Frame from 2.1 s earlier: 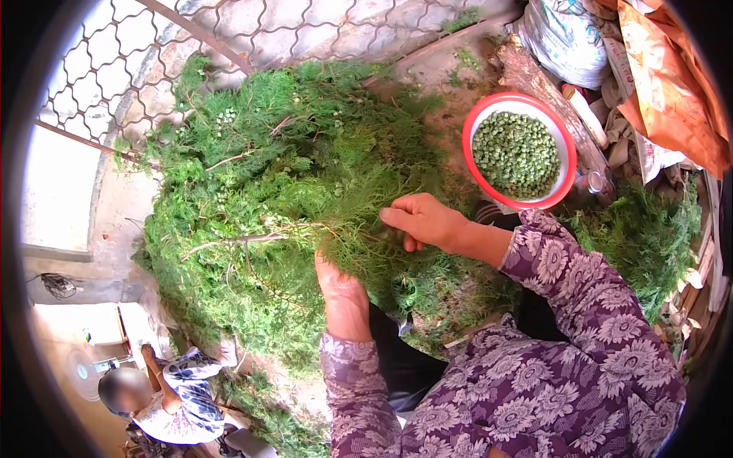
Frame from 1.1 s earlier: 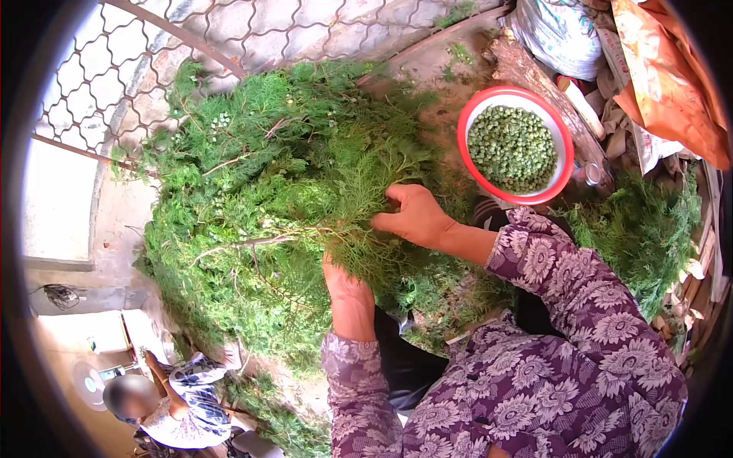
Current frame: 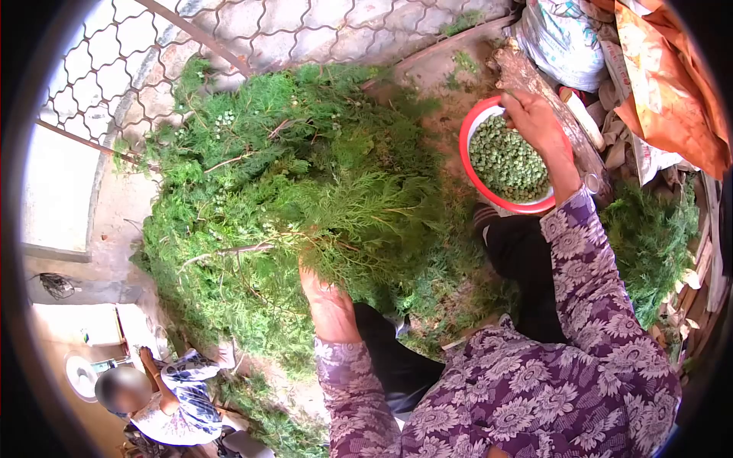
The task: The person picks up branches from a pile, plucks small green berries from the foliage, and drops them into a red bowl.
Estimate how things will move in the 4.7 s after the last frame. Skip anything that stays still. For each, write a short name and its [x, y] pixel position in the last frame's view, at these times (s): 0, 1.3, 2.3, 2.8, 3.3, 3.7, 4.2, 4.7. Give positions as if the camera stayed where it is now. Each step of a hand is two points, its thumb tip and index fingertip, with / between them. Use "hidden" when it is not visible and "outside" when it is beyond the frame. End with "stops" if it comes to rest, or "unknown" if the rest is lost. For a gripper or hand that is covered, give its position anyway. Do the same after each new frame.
leafy cypress branch with woody stem: [338, 232] [346, 225] [348, 223] [374, 220] [393, 232] [386, 224] [388, 226] [387, 218]
left hand: [306, 241]/[316, 227] [338, 219]/[344, 207] [316, 215]/[334, 199] [362, 234]/[349, 207] [391, 235]/[393, 217] [376, 223]/[380, 215] [378, 225]/[382, 218] [377, 220]/[376, 211]
right hand: [501, 104]/[505, 108] [392, 208]/[378, 196] [391, 226]/[361, 191] [414, 213]/[405, 198] [426, 228]/[406, 206] [435, 216]/[420, 204] [416, 180]/[415, 176] [412, 220]/[410, 197]

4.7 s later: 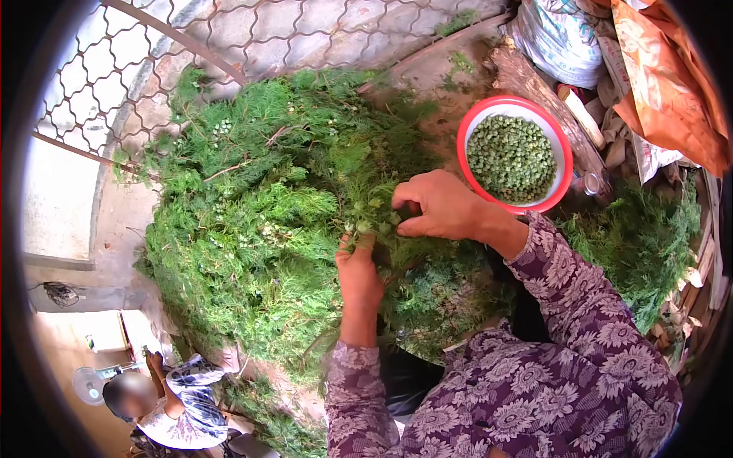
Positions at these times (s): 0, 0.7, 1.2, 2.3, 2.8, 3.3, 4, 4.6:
leafy cypress branch with woody stem: [380, 229] [379, 248] [375, 243] [384, 237] [386, 241] [389, 252] [398, 253] [403, 258]
left hand: [371, 231]/[370, 222] [371, 231]/[371, 225] [380, 231]/[376, 224] [382, 231]/[376, 223] [385, 234]/[381, 220] [390, 242]/[387, 226] [395, 245]/[396, 228] [405, 246]/[404, 236]
right hand: [405, 230]/[403, 207] [397, 218]/[395, 214] [397, 240]/[394, 225] [401, 208]/[399, 203] [400, 221]/[400, 214] [401, 209]/[410, 220] [414, 208]/[412, 203] [408, 234]/[410, 226]

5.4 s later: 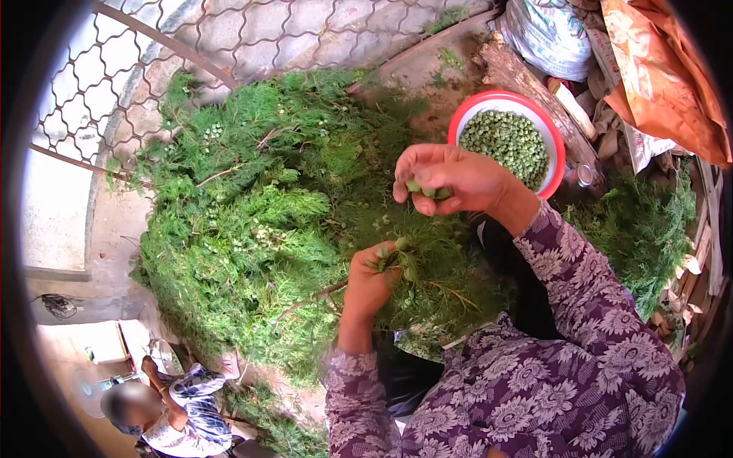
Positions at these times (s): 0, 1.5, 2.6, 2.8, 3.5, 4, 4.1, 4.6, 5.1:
leafy cypress branch with woody stem: [407, 269] [408, 271] [398, 256] [399, 260] [393, 259] [399, 254] [399, 255] [373, 237] [365, 269]
feathery green cypress sprig: hidden hidden hidden hidden hidden hidden hidden [374, 210] [290, 210]
handful of small green berries: [428, 190] [412, 223] [407, 214] [406, 215] [404, 219] hidden hidden hidden hidden
left hand: [403, 263]/[408, 245] [410, 261]/[418, 255] [387, 232]/[398, 230] [394, 235]/[403, 233] [383, 231]/[393, 226] [392, 228]/[398, 223] [383, 230]/[389, 227] [310, 231]/[321, 223] [269, 249]/[286, 249]
right hand: [417, 176]/[412, 186] [409, 256]/[405, 243] [394, 240]/[389, 229] [400, 241]/[402, 242] [397, 238]/[380, 227] [406, 224]/[407, 216] [422, 190]/[424, 183] [503, 113]/[501, 107] [434, 193]/[438, 198]

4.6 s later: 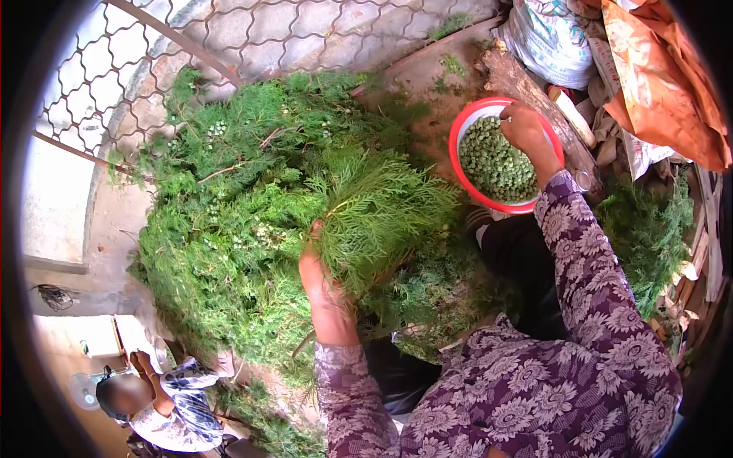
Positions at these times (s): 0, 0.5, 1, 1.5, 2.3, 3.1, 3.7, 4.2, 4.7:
leafy cypress branch with woody stem: [376, 235] [367, 265] [352, 245] [361, 194] [388, 162] [348, 203] [361, 217] [376, 209] [370, 204]
feathery green cypress sprig: [378, 208] [296, 204] [214, 283] [255, 364] hidden hidden hidden hidden hidden
left hand: [314, 227]/[325, 219] [274, 242]/[290, 243] [268, 270]/[264, 227] [281, 308]/[262, 283] [356, 228]/[319, 200] [283, 207]/[290, 206] [346, 214]/[344, 219] [378, 207]/[377, 203] [362, 212]/[362, 220]
right hand: [505, 119]/[502, 112] [436, 194]/[440, 199] [374, 235]/[381, 248] [383, 194]/[376, 191] [413, 185]/[409, 167] [407, 206]/[398, 182] [387, 189]/[388, 178] [385, 204]/[388, 185] [404, 169]/[397, 161]

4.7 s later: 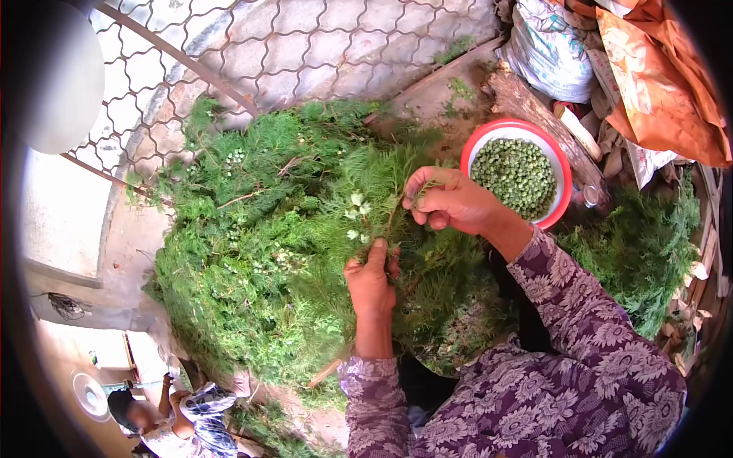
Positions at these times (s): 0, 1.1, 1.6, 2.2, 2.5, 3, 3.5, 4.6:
leafy cypress branch with woody stem: [387, 232] [380, 233] [384, 238] [394, 236] [401, 239] [408, 243] [402, 244] [402, 252]
handful of small green berries: hidden hidden hidden [449, 185] [447, 184] [445, 183] [442, 181] [416, 220]
left hand: [380, 240]/[381, 247] [367, 244]/[374, 249] [382, 246]/[387, 243] [388, 244]/[391, 244] [399, 247]/[404, 245] [409, 250]/[412, 244] [401, 251]/[404, 251] [400, 246]/[402, 250]
right hand: [418, 201]/[412, 194] [408, 238]/[415, 243] [404, 223]/[401, 205] [429, 189]/[432, 192] [417, 199]/[413, 191] [408, 208]/[415, 205] [438, 161]/[438, 169] [400, 239]/[405, 235]

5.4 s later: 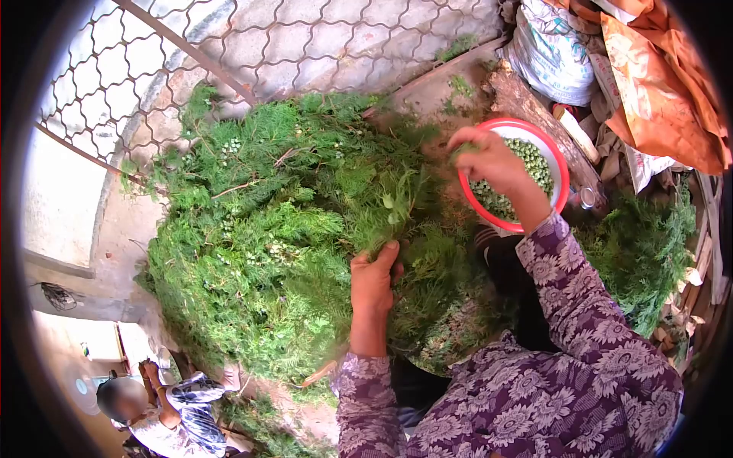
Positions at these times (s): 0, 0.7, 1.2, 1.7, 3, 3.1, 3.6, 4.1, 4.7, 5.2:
leafy cypress branch with woody stem: [395, 232] [391, 229] [389, 228] [396, 226] [397, 232] [399, 232] [407, 241] [412, 240] [416, 261] [415, 264]
handful of small green berries: [466, 152] [421, 205] hidden hidden hidden hidden hidden hidden hidden hidden
a few small green berries: hidden hidden hidden hidden [441, 163] [438, 168] hidden hidden [436, 182] [423, 225]
left hand: [394, 242]/[393, 239] [404, 234]/[393, 225] [399, 242]/[388, 231] [398, 241]/[391, 219] [396, 244]/[399, 238] [397, 244]/[401, 239] [401, 251]/[405, 236] [402, 245]/[412, 237] [410, 263]/[418, 245] [409, 265]/[416, 250]
right hand: [455, 162]/[452, 159] [410, 226]/[406, 217] [465, 160]/[458, 151] [454, 142]/[442, 138] [440, 161]/[435, 167] [444, 157]/[438, 158] [418, 219]/[422, 202] [420, 194]/[419, 190] [432, 165]/[428, 160] [413, 252]/[414, 241]

